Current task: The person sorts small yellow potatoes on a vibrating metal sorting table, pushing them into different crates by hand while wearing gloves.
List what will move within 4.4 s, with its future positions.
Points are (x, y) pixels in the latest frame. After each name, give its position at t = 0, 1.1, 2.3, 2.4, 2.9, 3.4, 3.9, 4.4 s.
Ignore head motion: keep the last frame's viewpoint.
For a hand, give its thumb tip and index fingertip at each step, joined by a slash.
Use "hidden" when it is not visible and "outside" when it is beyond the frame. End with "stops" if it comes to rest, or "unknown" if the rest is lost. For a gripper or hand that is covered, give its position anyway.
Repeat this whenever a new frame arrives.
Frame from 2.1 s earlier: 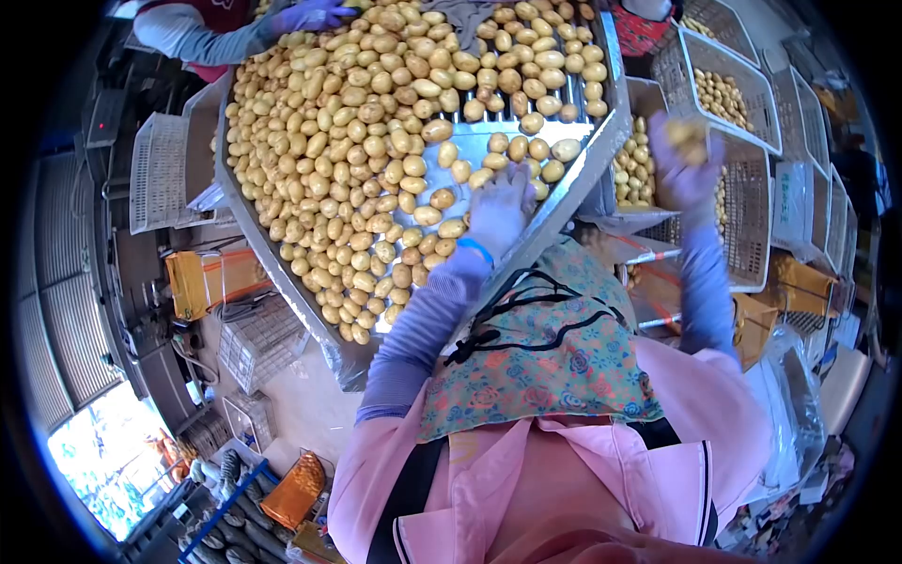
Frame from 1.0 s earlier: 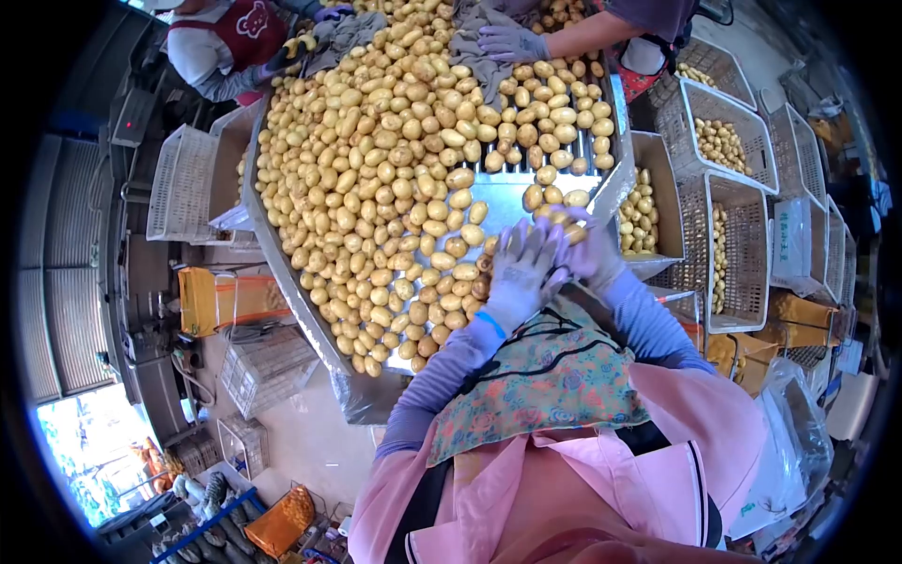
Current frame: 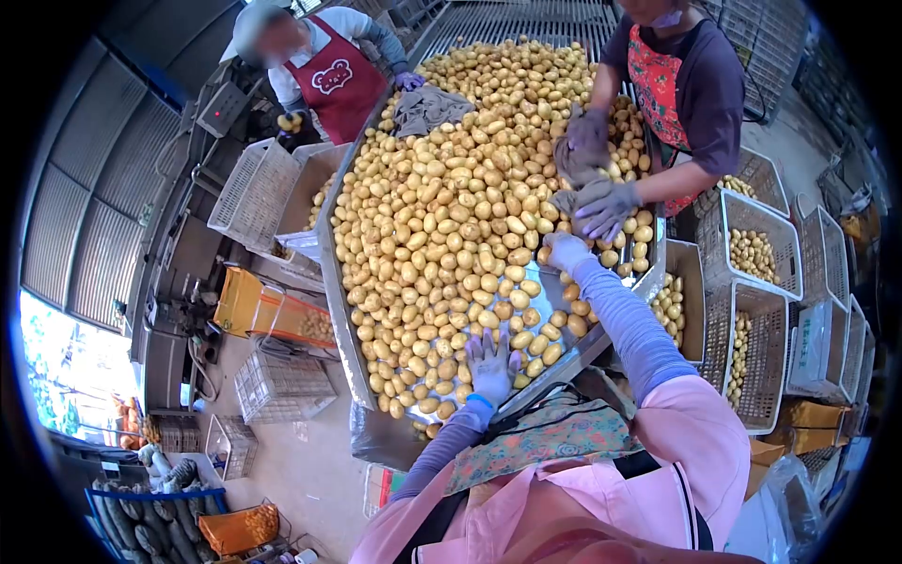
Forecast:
small yellow potato: hidden hidden (604, 264) (604, 264) (571, 266) hidden hidden hidden
left hand: (512, 356)/(502, 330) (478, 376)/(461, 352) (505, 361)/(492, 334) (484, 387)/(472, 358) (513, 365)/(492, 335) (515, 348)/(504, 319) (466, 377)/(445, 357) (516, 340)/(496, 313)
right hand: (551, 248)/(545, 237) (606, 276)/(605, 266) (564, 322)/(552, 295) (549, 336)/(538, 309) (545, 279)/(553, 258) (588, 302)/(580, 278) (494, 388)/(477, 380) (508, 281)/(509, 265)

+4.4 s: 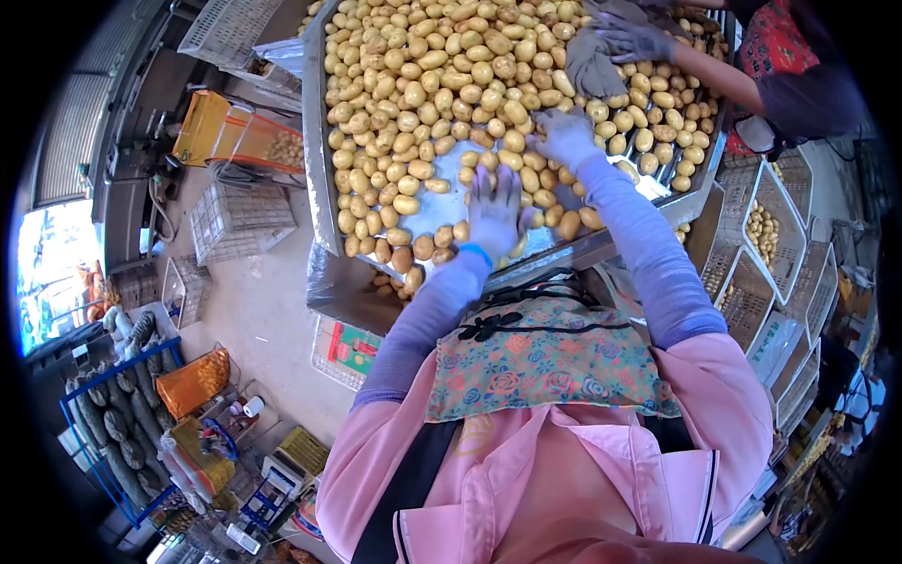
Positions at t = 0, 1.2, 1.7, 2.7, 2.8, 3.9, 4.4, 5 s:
small yellow potato: hidden hidden hidden (567, 141) (612, 150) hidden hidden hidden
left hand: (529, 209)/(515, 171) (613, 247)/(627, 220) (521, 204)/(495, 165) (491, 245)/(490, 211) (448, 242)/(441, 210) (515, 177)/(503, 137) (530, 166)/(517, 152) (508, 98)/(512, 72)
right hand: (540, 138)/(545, 120) (671, 232)/(656, 220) (627, 183)/(635, 159) (562, 150)/(564, 121) (596, 157)/(605, 123) (567, 104)/(578, 92) (533, 133)/(529, 112) (546, 99)/(542, 77)

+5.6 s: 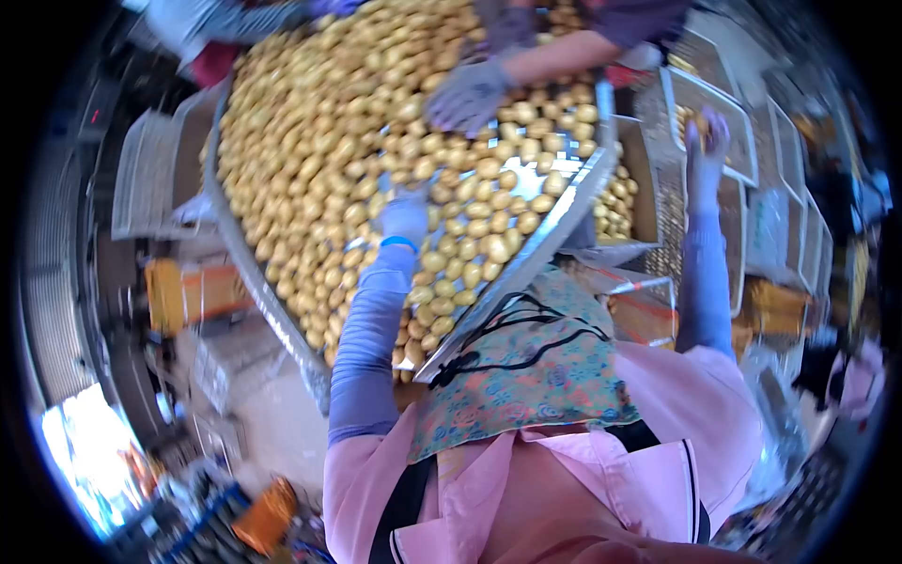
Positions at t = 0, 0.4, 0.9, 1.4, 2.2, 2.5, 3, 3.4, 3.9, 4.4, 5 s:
left hand: (417, 203)/(424, 184) (420, 188)/(421, 178) (582, 258)/(571, 206) (400, 299)/(385, 273) (417, 274)/(387, 259) (409, 238)/(400, 220) (487, 298)/(479, 264) (421, 265)/(376, 253) (410, 288)/(381, 270) (460, 252)/(433, 222) (465, 268)/(451, 239)
right hand: (671, 136)/(682, 130) (584, 206)/(579, 189) (617, 216)/(588, 208) (602, 193)/(600, 173) (485, 241)/(460, 205) (483, 270)/(462, 244) (572, 274)/(566, 261) (540, 230)/(533, 195) (440, 299)/(420, 275) (475, 149)/(470, 123) (469, 202)/(470, 178)

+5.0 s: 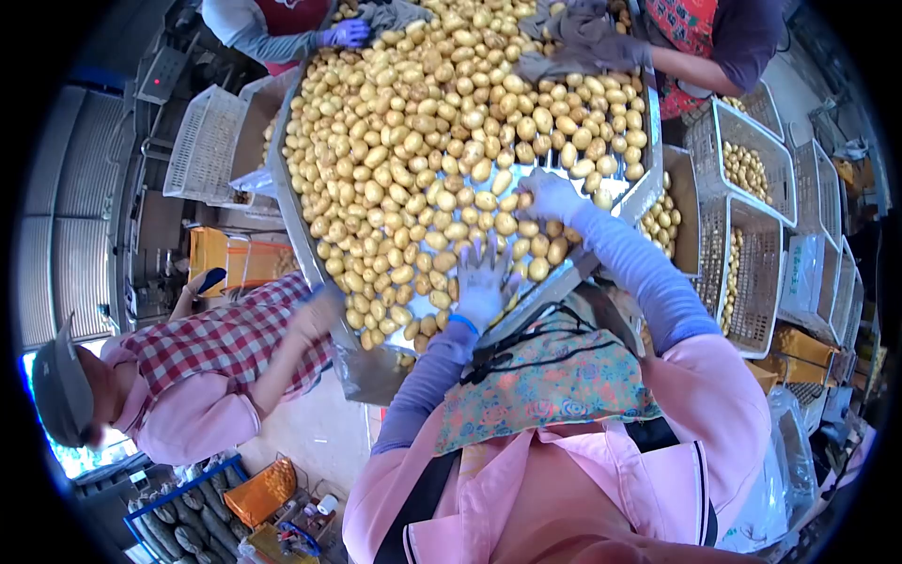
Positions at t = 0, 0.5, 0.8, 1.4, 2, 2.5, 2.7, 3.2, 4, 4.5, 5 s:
left hand: (510, 269)/(500, 240) (526, 269)/(513, 239) (524, 276)/(516, 243) (488, 309)/(468, 278) (460, 316)/(429, 292) (466, 249)/(428, 231) (502, 265)/(474, 236) (493, 282)/(464, 256) (452, 330)/(428, 306) (431, 294)/(406, 274) (472, 317)/(449, 289)
right hand: (521, 208)/(524, 185) (520, 177)/(512, 147) (528, 196)/(521, 176) (748, 154)/(764, 148) (509, 285)/(496, 246) (575, 201)/(570, 189) (592, 166)/(591, 144) (568, 175)/(572, 163) (517, 291)/(490, 260) (520, 241)/(508, 228) (506, 265)/(499, 214)

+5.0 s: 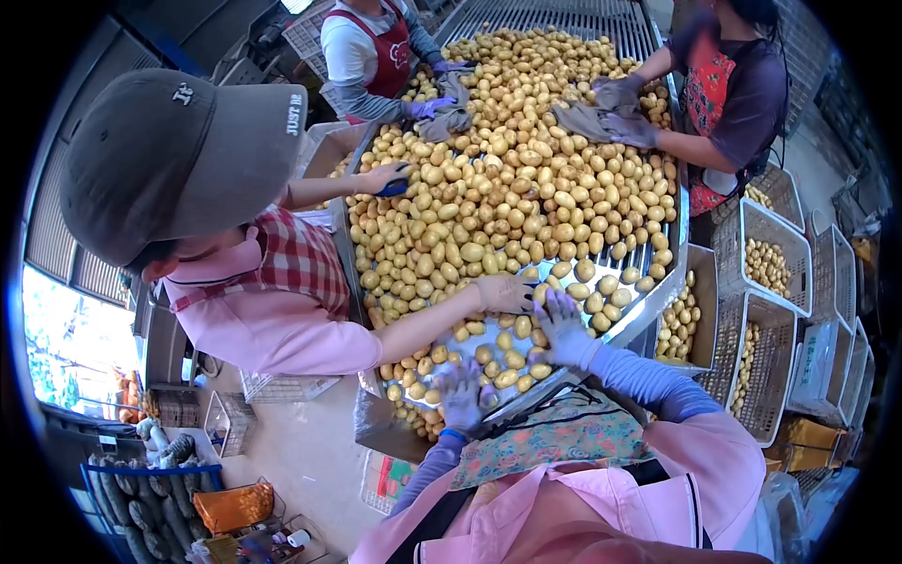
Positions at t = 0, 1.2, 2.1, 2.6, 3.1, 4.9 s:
left hand: (497, 387)/(481, 358) (443, 367)/(414, 353) (458, 374)/(433, 352) (531, 370)/(526, 340) (495, 380)/(478, 349) (523, 342)/(498, 318)
right hand: (537, 344)/(538, 299) (505, 371)/(491, 344) (599, 304)/(602, 309) (591, 337)/(585, 315) (531, 360)/(517, 347) (593, 319)/(604, 298)

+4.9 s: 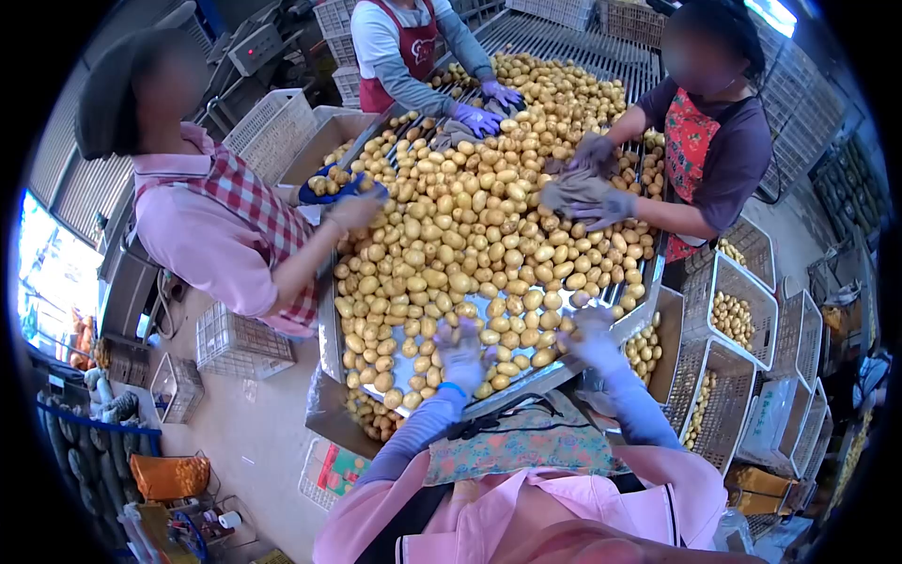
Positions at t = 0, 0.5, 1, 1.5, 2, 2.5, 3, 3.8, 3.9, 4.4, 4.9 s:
left hand: (491, 348)/(470, 320) (463, 344)/(444, 319) (487, 332)/(462, 303) (442, 371)/(423, 345) (459, 334)/(433, 312) (420, 385)/(405, 359) (428, 351)/(407, 323) (499, 357)/(505, 335) (500, 342)/(507, 321) (518, 383)/(521, 353) (487, 370)/(472, 340)
right hand: (564, 334)/(577, 316) (481, 371)/(470, 351) (513, 325)/(515, 293) (463, 375)/(452, 348) (535, 297)/(540, 274) (485, 377)/(471, 354) (530, 342)/(525, 332) (528, 326)/(526, 305) (535, 341)/(534, 320) (675, 321)/(665, 310) (510, 318)/(510, 299)

